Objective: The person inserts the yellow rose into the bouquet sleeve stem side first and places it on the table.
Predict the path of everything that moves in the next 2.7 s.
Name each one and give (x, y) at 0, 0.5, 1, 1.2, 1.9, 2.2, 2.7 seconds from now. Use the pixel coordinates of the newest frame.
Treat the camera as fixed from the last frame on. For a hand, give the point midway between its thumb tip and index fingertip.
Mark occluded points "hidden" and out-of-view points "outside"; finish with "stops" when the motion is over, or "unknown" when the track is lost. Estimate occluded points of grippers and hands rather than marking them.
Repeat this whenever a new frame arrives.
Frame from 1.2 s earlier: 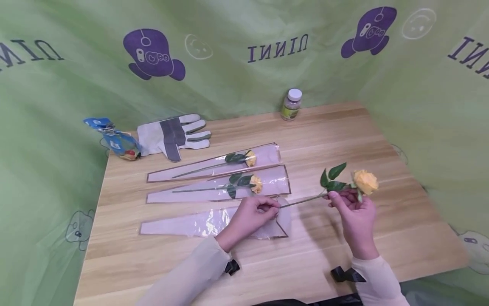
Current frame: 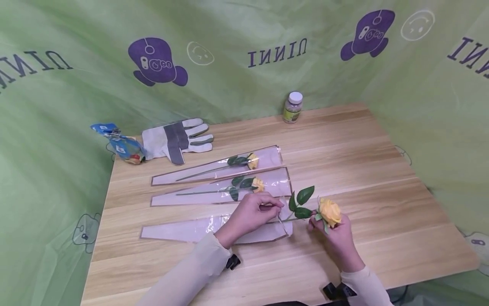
yellow rose: (304, 212) (294, 211) (290, 213) (287, 215) (286, 215) (278, 217) (239, 212)
clear bouquet sleeve: (214, 229) (214, 227) (213, 226) (216, 223) (218, 221) (220, 217) (220, 216)
left hand: (281, 210) (284, 209) (283, 209) (286, 211) (289, 209) stops
right hand: (312, 217) (300, 215) (314, 209) (301, 212) (300, 214) (298, 215) (291, 227)

